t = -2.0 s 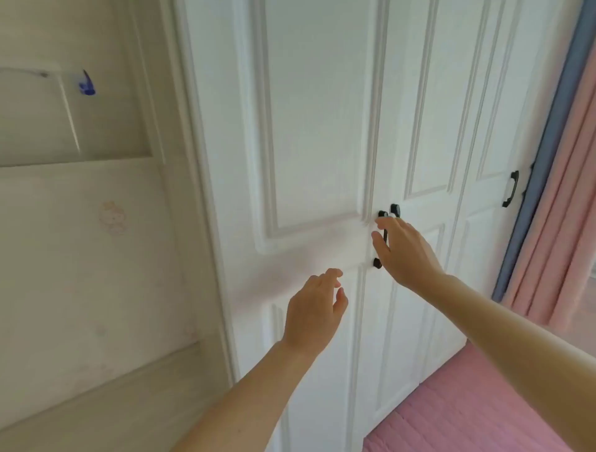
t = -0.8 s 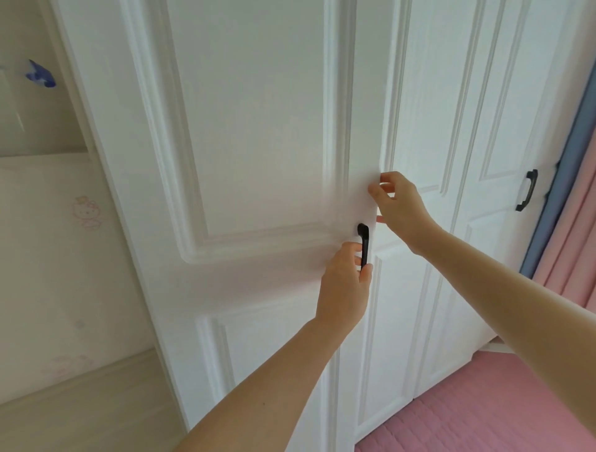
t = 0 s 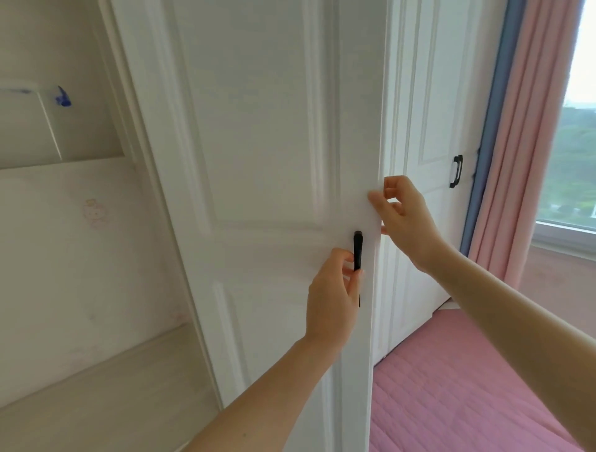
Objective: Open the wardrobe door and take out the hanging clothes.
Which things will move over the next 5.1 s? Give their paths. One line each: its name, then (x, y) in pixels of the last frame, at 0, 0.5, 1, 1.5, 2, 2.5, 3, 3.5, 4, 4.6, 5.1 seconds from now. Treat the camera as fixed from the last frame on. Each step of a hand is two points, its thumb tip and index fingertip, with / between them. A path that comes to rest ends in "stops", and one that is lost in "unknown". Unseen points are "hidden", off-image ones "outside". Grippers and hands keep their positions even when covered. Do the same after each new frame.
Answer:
white wardrobe door with black handle: (275, 224) (261, 258) (229, 273) (195, 272) (179, 280) (105, 224) stops
white printed T-shirt on blue hanger: hidden hidden hidden (255, 344) (255, 344) (255, 344) (255, 344) (256, 300) (252, 297) (255, 296) (272, 302)
gray-purple T-shirt on pink hanger: hidden hidden hidden hidden hidden (263, 221) (263, 221) (263, 221) (267, 243) (275, 254) (283, 251)
left hand: (359, 268)/(357, 264) (322, 327)/(321, 320) (227, 389)/(229, 356) (153, 431)/(154, 380) outside/(187, 420) (321, 311)/(320, 299) (247, 227)/(247, 228) (229, 220)/(227, 216) (233, 220)/(232, 219) (227, 207)/(231, 210) (236, 202)/(239, 206)
right hand: (370, 189)/(373, 188) (347, 236)/(359, 225) (250, 301)/(244, 253) (168, 327)/(174, 278) (298, 304)/(284, 278) (350, 275)/(337, 265) (294, 225)/(289, 225) (252, 211)/(250, 219) (248, 213)/(245, 217) (260, 214)/(253, 210) (272, 205)/(266, 208)

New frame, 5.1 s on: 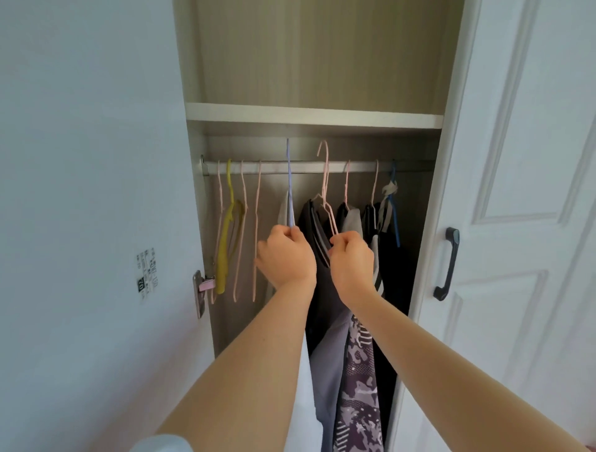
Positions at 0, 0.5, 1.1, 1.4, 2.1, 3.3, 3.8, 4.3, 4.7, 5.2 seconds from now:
white printed T-shirt on blue hanger: (304, 401) outside hidden hidden hidden hidden hidden hidden hidden hidden
gray-purple T-shirt on pink hanger: (328, 354) outside hidden hidden hidden hidden hidden hidden hidden hidden
left hand: (290, 225)/(294, 231) (307, 327)/(311, 330) unknown
right hand: (342, 238)/(332, 240) (385, 325)/(371, 327) unknown

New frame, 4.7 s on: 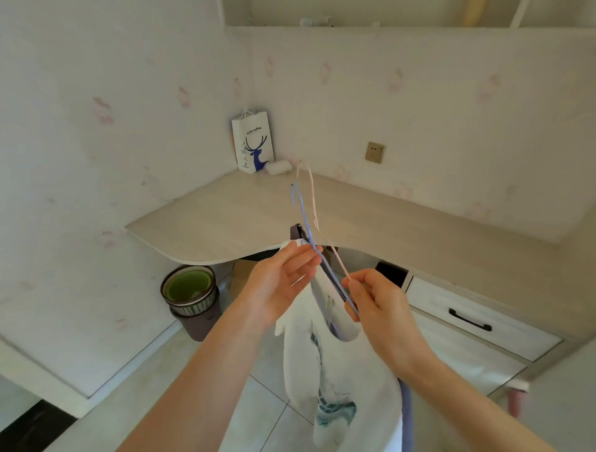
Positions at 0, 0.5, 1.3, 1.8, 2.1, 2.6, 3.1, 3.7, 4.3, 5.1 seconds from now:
white printed T-shirt on blue hanger: (340, 382) (302, 331) (275, 260) (268, 246) (259, 235) (247, 217) (256, 222) (258, 258) (253, 268) (250, 260)
gray-purple T-shirt on pink hanger: (406, 415) (357, 321) hidden hidden hidden hidden hidden hidden hidden hidden
left hand: (297, 244)/(313, 248) (265, 194)/(275, 198) (248, 138)/(252, 137) (227, 137)/(221, 149) (212, 129)/(200, 137) (202, 105)/(198, 111) (217, 124)/(215, 130) (226, 169)/(229, 164) (226, 177)/(225, 179) (228, 174)/(227, 170)
right hand: (353, 278)/(342, 291) (301, 232)/(293, 239) (283, 151)/(283, 155) (272, 137)/(273, 140) (262, 124)/(263, 123) (252, 103)/(255, 105) (257, 118)/(257, 118) (270, 165)/(260, 159) (262, 170)/(256, 170) (261, 174)/(262, 169)

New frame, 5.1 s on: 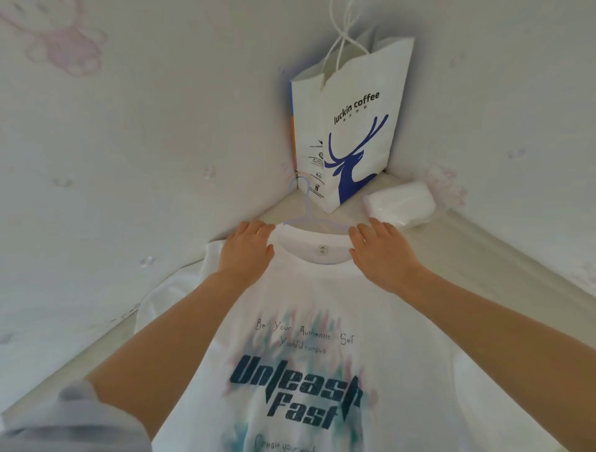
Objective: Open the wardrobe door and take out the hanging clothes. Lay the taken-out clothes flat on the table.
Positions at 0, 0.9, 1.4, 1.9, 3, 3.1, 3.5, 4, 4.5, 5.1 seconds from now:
white printed T-shirt on blue hanger: (303, 373) (296, 330) (296, 330) (296, 330) hidden hidden hidden hidden hidden hidden
left hand: (269, 245)/(269, 225) outside unknown
right hand: (359, 253)/(364, 232) outside unknown

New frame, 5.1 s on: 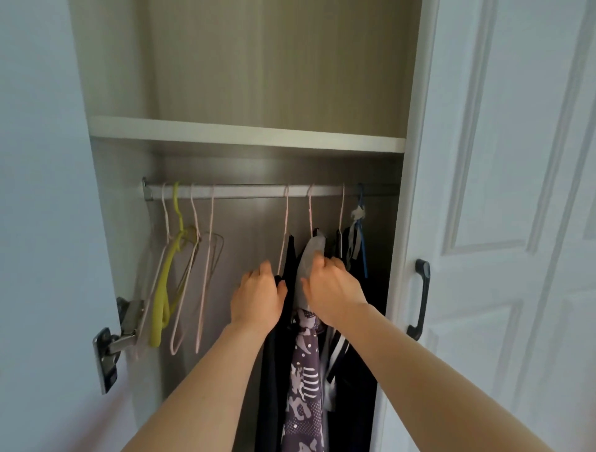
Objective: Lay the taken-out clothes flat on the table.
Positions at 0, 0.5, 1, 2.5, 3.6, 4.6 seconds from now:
black sweatshirt on pink hanger: (275, 359) (267, 353) (265, 365) (273, 436) outside hidden
purple patterned jacket on pink hanger: (305, 363) (300, 363) (316, 366) (321, 426) outside hidden
left hand: (282, 279)/(269, 267) (276, 264)/(269, 258) (263, 263)/(275, 264) (273, 305)/(279, 311) unknown
right hand: (304, 278)/(319, 259) (299, 272)/(320, 249) (308, 262)/(309, 258) (313, 316)/(316, 299) unknown

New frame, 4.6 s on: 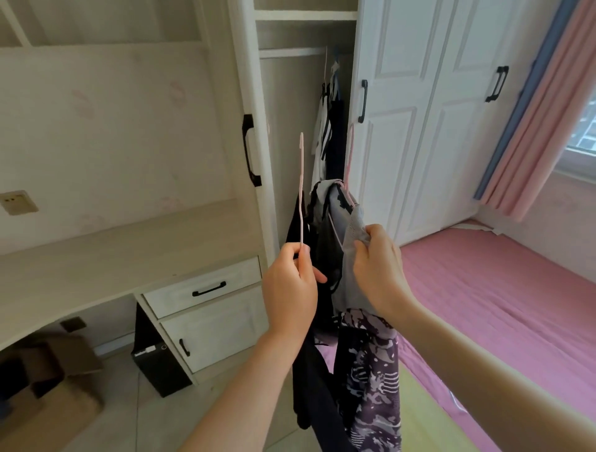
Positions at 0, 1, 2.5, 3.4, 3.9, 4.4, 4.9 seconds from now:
black sweatshirt on pink hanger: (315, 373) outside outside outside outside outside outside
purple patterned jacket on pink hanger: (365, 349) outside outside outside outside outside outside
left hand: (306, 245)/(314, 252) outside/(229, 441) outside outside outside outside outside
right hand: (361, 236)/(356, 234) outside outside outside outside outside outside

